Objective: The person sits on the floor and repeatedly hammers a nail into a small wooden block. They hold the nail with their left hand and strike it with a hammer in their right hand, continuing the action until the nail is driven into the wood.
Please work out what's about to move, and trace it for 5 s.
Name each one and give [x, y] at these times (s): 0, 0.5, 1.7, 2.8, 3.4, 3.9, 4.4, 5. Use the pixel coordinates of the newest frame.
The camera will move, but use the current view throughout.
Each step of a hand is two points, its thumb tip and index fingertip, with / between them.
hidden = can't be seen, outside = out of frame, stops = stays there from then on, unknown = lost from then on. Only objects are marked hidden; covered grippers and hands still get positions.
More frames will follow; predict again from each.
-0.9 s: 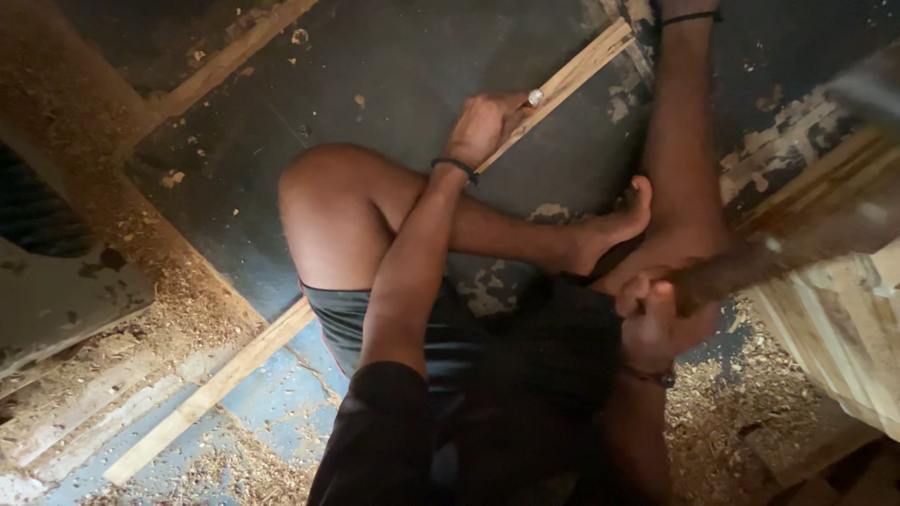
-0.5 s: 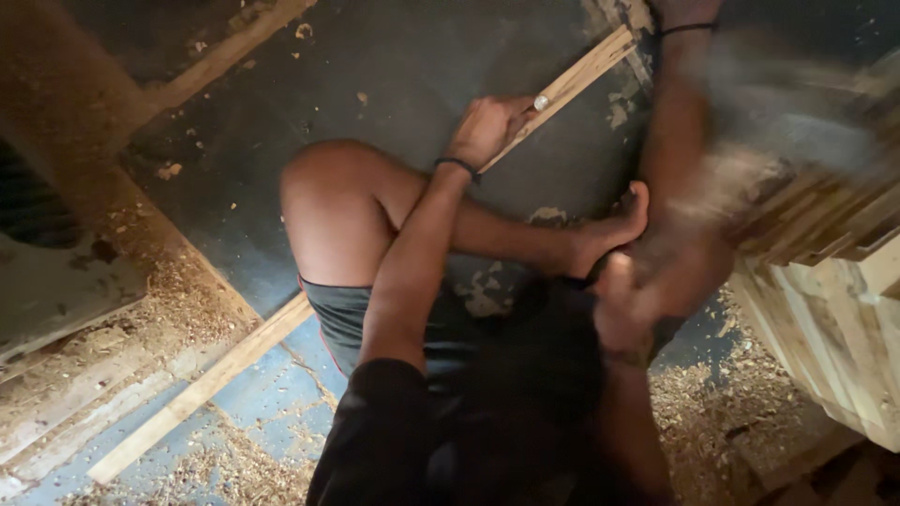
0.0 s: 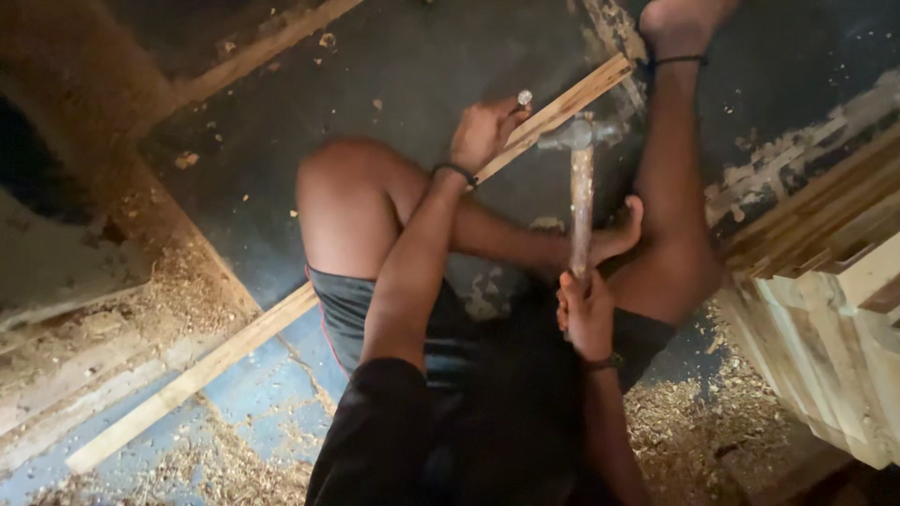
wooden-handled hammer: [581, 204] [592, 228] [583, 217] [620, 168] [639, 190] [802, 270] [616, 179] [690, 213]
nail-like metal chisel: [517, 108] [509, 123] [521, 109] [524, 119] [520, 118] [519, 116] [523, 127] [518, 125]
right hand: [565, 274]/[566, 281] [555, 285]/[562, 288] [552, 284]/[558, 287] [588, 239]/[627, 216] [591, 266]/[599, 271] [660, 284]/[686, 277] [581, 255]/[605, 247] [602, 276]/[608, 284]

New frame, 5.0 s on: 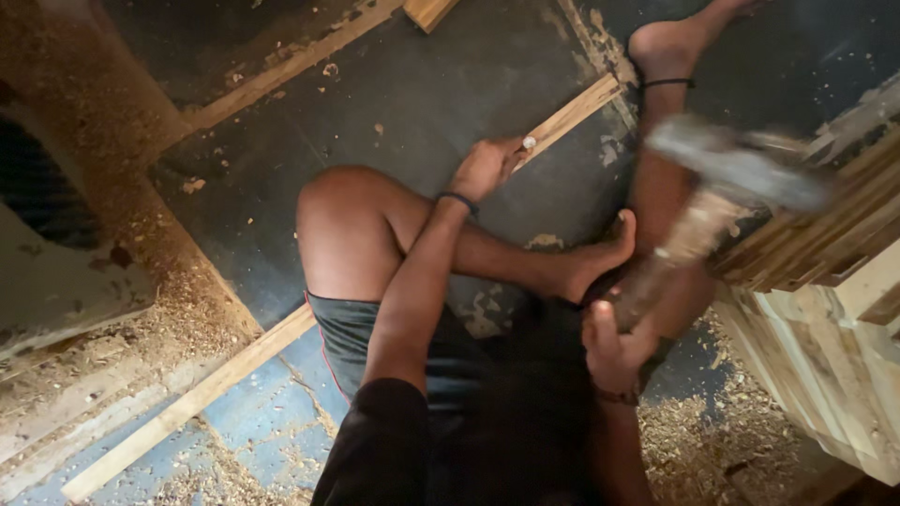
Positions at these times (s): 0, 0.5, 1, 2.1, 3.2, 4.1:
wooden-handled hammer: [689, 239] [637, 202] [601, 237] [625, 225] [616, 209] [589, 206]
left hand: [522, 151]/[526, 142] [514, 157]/[523, 149] [519, 157]/[527, 147] [518, 159]/[527, 148] [508, 169]/[522, 156] [506, 163]/[518, 151]
right hand: [603, 300]/[609, 308] [590, 272]/[612, 265] [581, 309]/[598, 306] [588, 302]/[593, 305] [584, 290]/[592, 298] [569, 279]/[589, 278]

